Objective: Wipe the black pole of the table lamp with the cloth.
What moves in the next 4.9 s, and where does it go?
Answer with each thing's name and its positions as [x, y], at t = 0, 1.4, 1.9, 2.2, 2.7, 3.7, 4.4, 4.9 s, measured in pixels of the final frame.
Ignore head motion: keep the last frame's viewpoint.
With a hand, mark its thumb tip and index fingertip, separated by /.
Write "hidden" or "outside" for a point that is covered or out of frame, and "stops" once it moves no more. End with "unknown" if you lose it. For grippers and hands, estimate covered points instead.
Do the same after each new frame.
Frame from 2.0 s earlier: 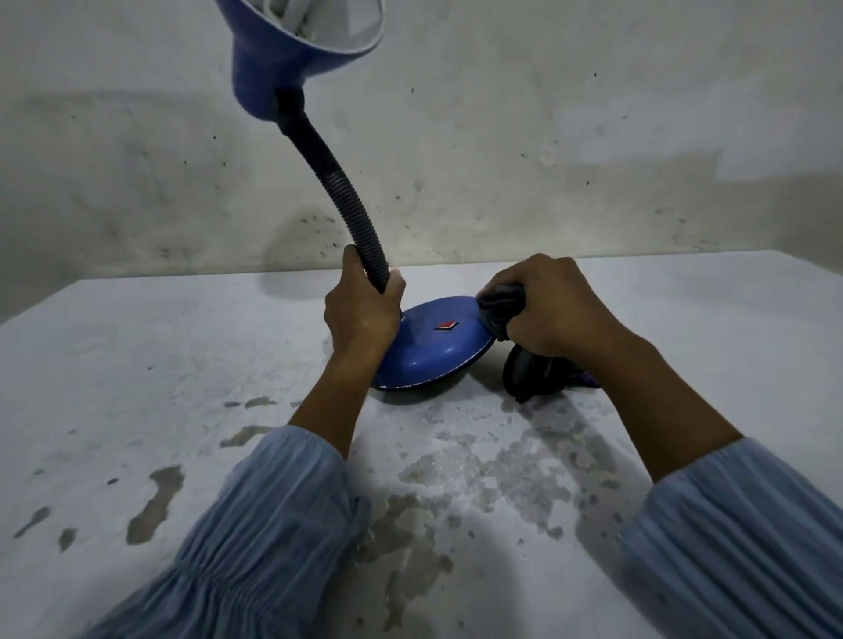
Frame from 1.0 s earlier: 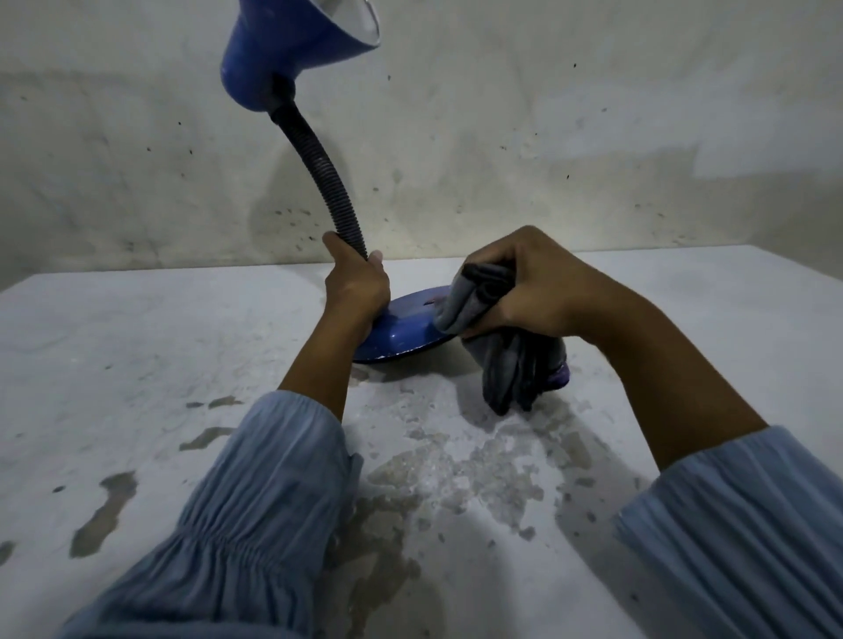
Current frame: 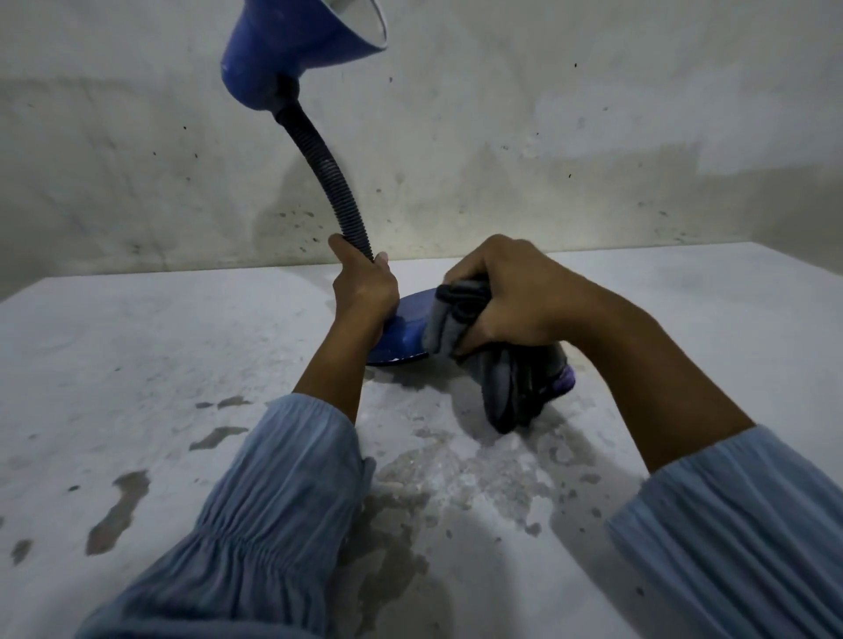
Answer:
blue gooseneck table lamp: [337, 191] [341, 192] [342, 194] [339, 192] [379, 182] [367, 189] [337, 192] [358, 190]
grey and purple cloth: [501, 353] [488, 346] [496, 343] [513, 336] [499, 363] [455, 385] [480, 343] [435, 366]
left hand: [376, 249]/[344, 233] [383, 269]/[349, 239] [381, 258]/[354, 238] [382, 259]/[355, 238] [403, 258]/[381, 230] [396, 256]/[375, 228] [385, 257]/[358, 232] [397, 254]/[372, 231]
right hand: [455, 351]/[448, 327] [450, 330]/[434, 313] [458, 318]/[448, 305] [482, 310]/[481, 304] [463, 345]/[461, 331] [423, 357]/[398, 338] [450, 318]/[446, 307] [407, 339]/[384, 319]

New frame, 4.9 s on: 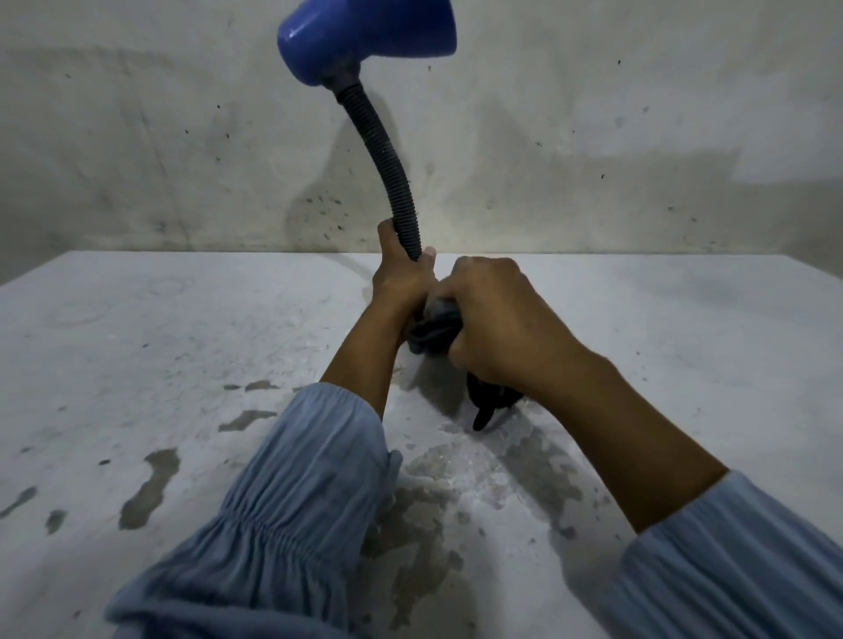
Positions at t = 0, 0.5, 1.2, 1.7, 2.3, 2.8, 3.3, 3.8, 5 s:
blue gooseneck table lamp: [394, 179] [402, 178] [407, 179] [375, 180] [399, 183] [418, 182] [415, 185] [414, 186] [402, 194]
grey and purple cloth: [468, 362] [549, 340] [586, 327] [547, 316] [529, 317] [434, 317] [485, 325] [473, 325] [526, 307]
left hand: [429, 247]/[405, 221] [431, 248]/[407, 218] [429, 259]/[433, 229] [415, 272]/[429, 248] [428, 296]/[428, 277] [431, 282]/[435, 251] [436, 285]/[434, 256] [432, 274]/[423, 250] [429, 417]/[373, 302]
right hand: [441, 333]/[418, 312] [533, 303]/[518, 287] [557, 297]/[556, 285] [505, 301]/[533, 245] [489, 301]/[515, 263] [423, 320]/[416, 291] [493, 320]/[478, 292] [474, 319]/[459, 296] [524, 278]/[510, 253]

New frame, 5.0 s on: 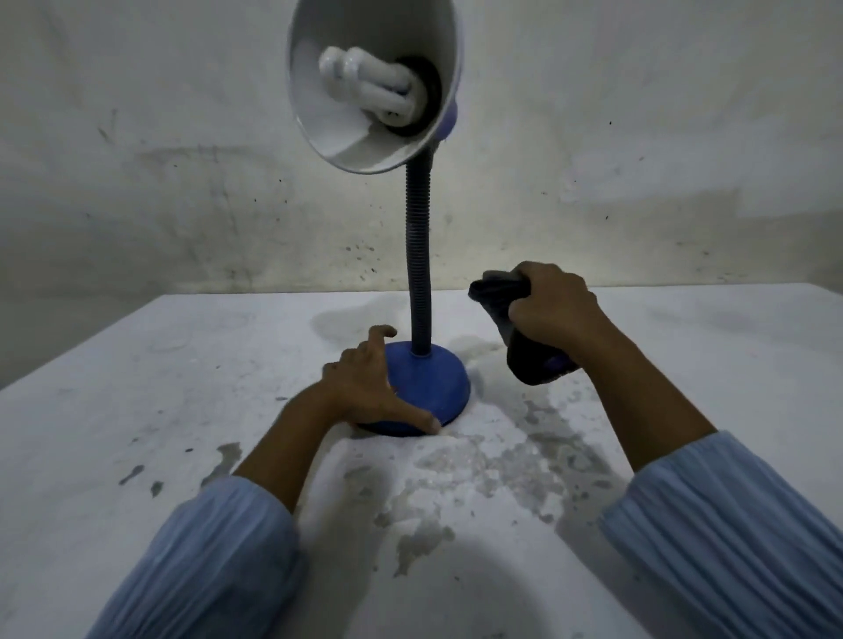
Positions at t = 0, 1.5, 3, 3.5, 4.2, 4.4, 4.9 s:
blue gooseneck table lamp: [418, 244] [402, 235] [344, 227] [330, 227] [341, 225] [338, 227] [329, 225]
grey and purple cloth: [520, 332] [492, 347] [467, 334] [464, 317] [451, 324] [476, 318] [480, 345]
left hand: [439, 425]/[396, 331] [421, 287]/[425, 300] [389, 264]/[390, 281] [379, 260]/[380, 278] [387, 264]/[388, 281] [384, 263]/[385, 281] [379, 259]/[380, 277]
right hand: [516, 307]/[506, 287] [473, 328]/[459, 323] [454, 320]/[434, 312] [456, 307]/[445, 292] [443, 308]/[430, 312] [468, 302]/[453, 303] [466, 329]/[441, 329]

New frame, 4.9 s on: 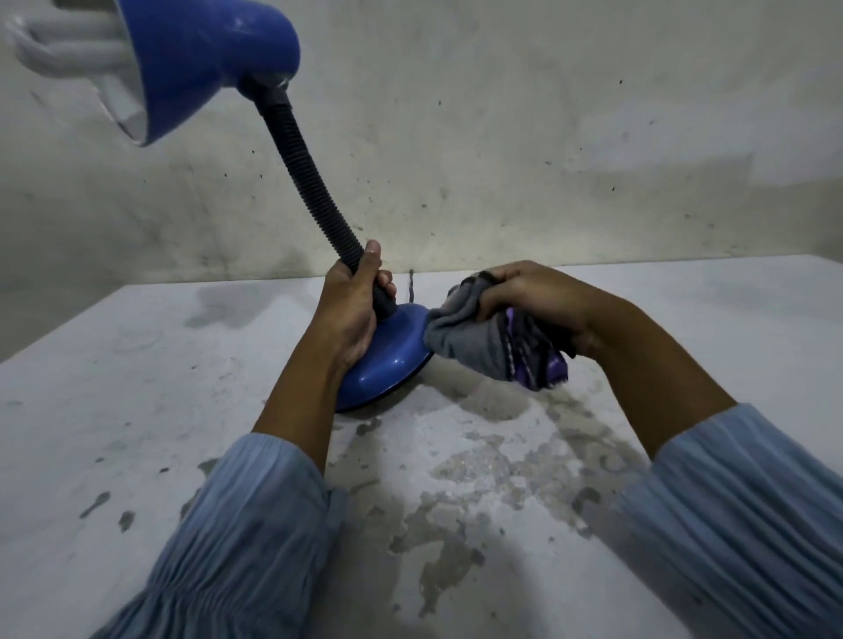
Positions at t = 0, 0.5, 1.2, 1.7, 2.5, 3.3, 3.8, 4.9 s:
blue gooseneck table lamp: [315, 200] [308, 201] [312, 202] [310, 203] [312, 204] [333, 206] stops
grey and purple cloth: [495, 335] [487, 364] [483, 318] [478, 327] [483, 323] [483, 330] [470, 314] [482, 401]
left hand: [374, 240]/[377, 260] [368, 238]/[370, 257] [371, 239]/[374, 257] [371, 238]/[374, 256] [374, 241]/[376, 256] [386, 247]/[391, 265] stops
right hand: [479, 317]/[451, 318] [462, 340]/[430, 341] [479, 291]/[446, 285] [476, 303]/[444, 299] [478, 296]/[446, 290] [478, 307]/[449, 301] [451, 287]/[428, 294] [460, 371]/[427, 371]

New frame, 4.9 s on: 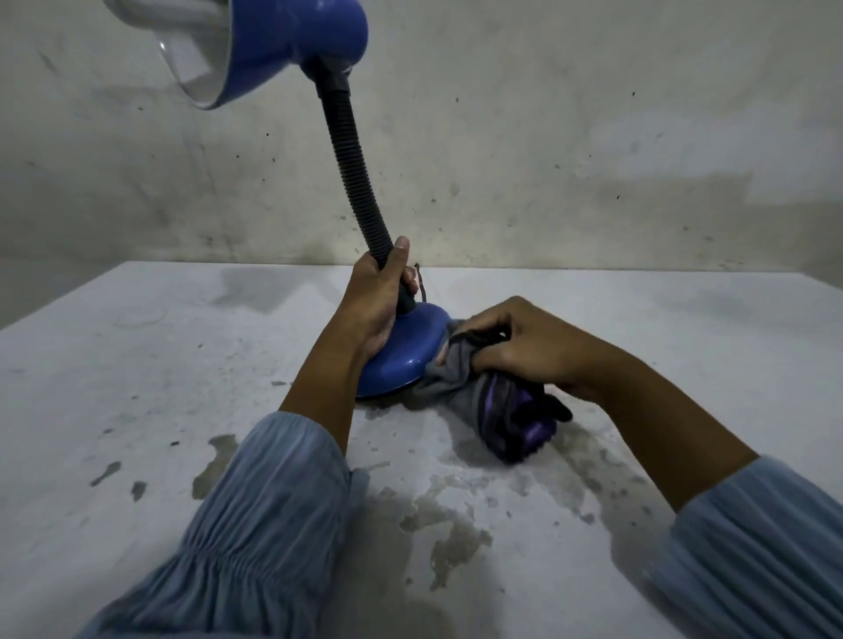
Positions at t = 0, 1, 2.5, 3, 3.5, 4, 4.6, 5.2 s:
blue gooseneck table lamp: [360, 194] [349, 191] [360, 193] [396, 198] [453, 213] [464, 212] stops
grey and purple cloth: [493, 393] [494, 358] [466, 311] [526, 349] [593, 330] [581, 329] [415, 346] [392, 340]
left hand: [403, 237]/[407, 259] [397, 234]/[401, 252] [407, 240]/[409, 268] [429, 252]/[429, 275] [458, 260]/[448, 281] [477, 264]/[438, 269] [306, 294]/[311, 300] [298, 300]/[300, 301]
right hand: [472, 362]/[441, 361] [482, 325]/[454, 321] [439, 280]/[407, 277] [495, 327]/[458, 324] [569, 300]/[539, 296] [557, 303]/[528, 285] [404, 334]/[378, 301] [378, 320]/[374, 314]

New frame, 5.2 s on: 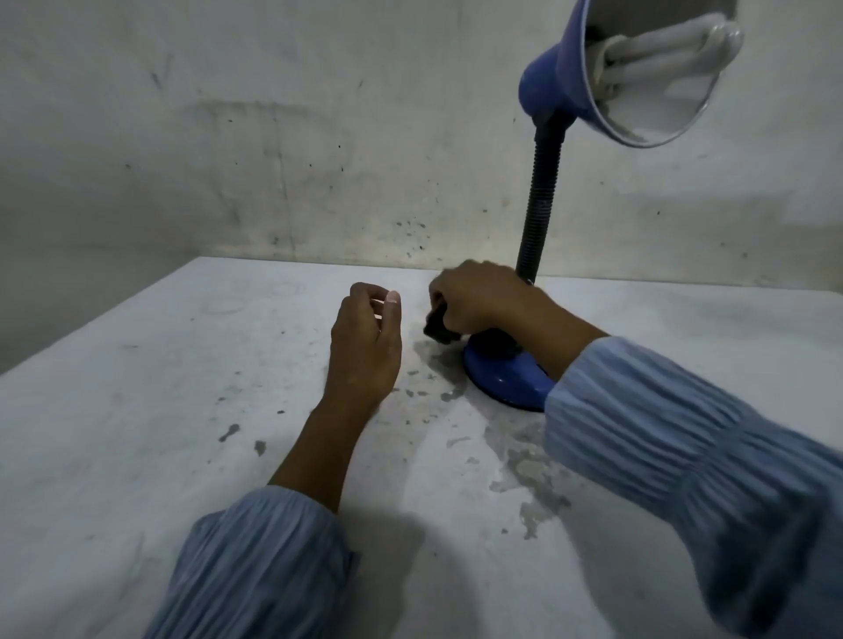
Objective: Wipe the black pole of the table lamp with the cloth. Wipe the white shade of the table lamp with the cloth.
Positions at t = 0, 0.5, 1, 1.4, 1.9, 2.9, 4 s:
grey and purple cloth: [461, 332] [532, 393] [640, 381] [624, 361] [601, 235] outside [697, 97]
left hand: [389, 291]/[387, 293] [456, 320]/[461, 321] [497, 353]/[504, 355] [569, 385]/[504, 329] [548, 396]/[487, 324] [493, 4]/outside outside
right hand: [451, 314]/[443, 308] [534, 389]/[499, 394] [632, 356]/[578, 358] [632, 339]/[589, 322] [610, 240]/[613, 192] outside [671, 89]/[683, 59]

